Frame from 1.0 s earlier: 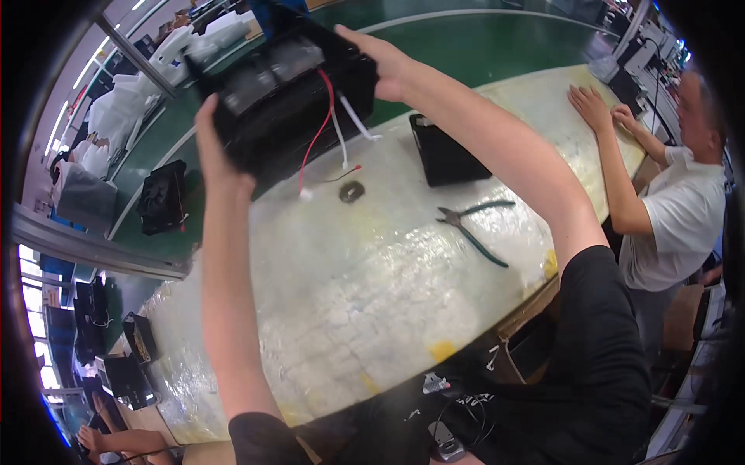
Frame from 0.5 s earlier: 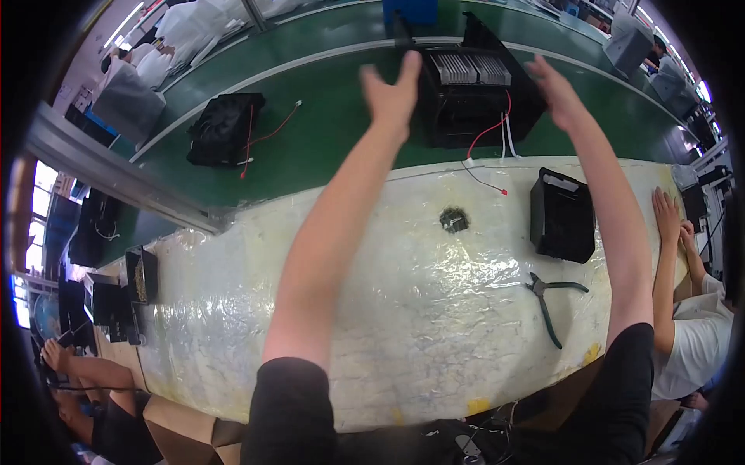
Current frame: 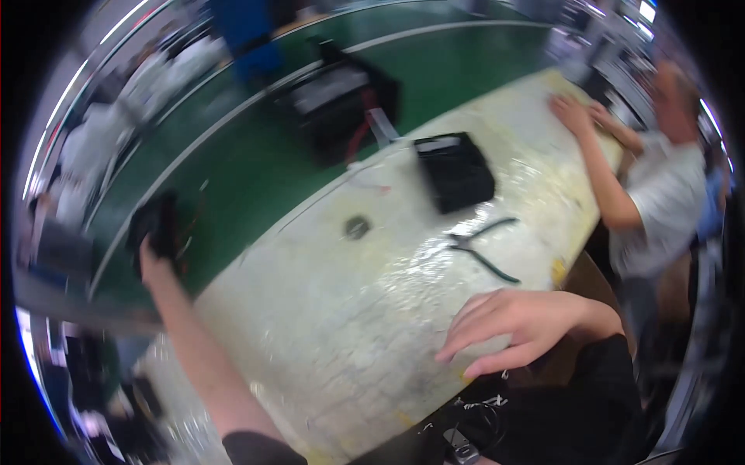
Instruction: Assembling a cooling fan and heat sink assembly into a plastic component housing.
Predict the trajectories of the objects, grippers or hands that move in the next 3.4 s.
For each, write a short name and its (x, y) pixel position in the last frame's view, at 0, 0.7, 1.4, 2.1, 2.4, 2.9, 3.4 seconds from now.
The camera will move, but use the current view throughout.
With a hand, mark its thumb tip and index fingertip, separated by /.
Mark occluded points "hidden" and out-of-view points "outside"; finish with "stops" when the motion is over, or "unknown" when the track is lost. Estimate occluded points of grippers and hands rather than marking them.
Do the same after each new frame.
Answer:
black cooling fan assembly with circuit board: (155, 230) outside (456, 434) (456, 446) (461, 434) (443, 400) (374, 389)
left hand: (164, 244)/(153, 229) (186, 357)/(143, 327) outside/(403, 459) outside (340, 415)/(323, 395) (270, 404)/(251, 386) (306, 420)/(288, 406)
right hand: (476, 372)/(447, 359) (353, 344)/(314, 192) (515, 452)/(457, 392) (503, 419)/(458, 341) (442, 370)/(421, 327) (429, 414)/(406, 348) (475, 202)/(467, 191)

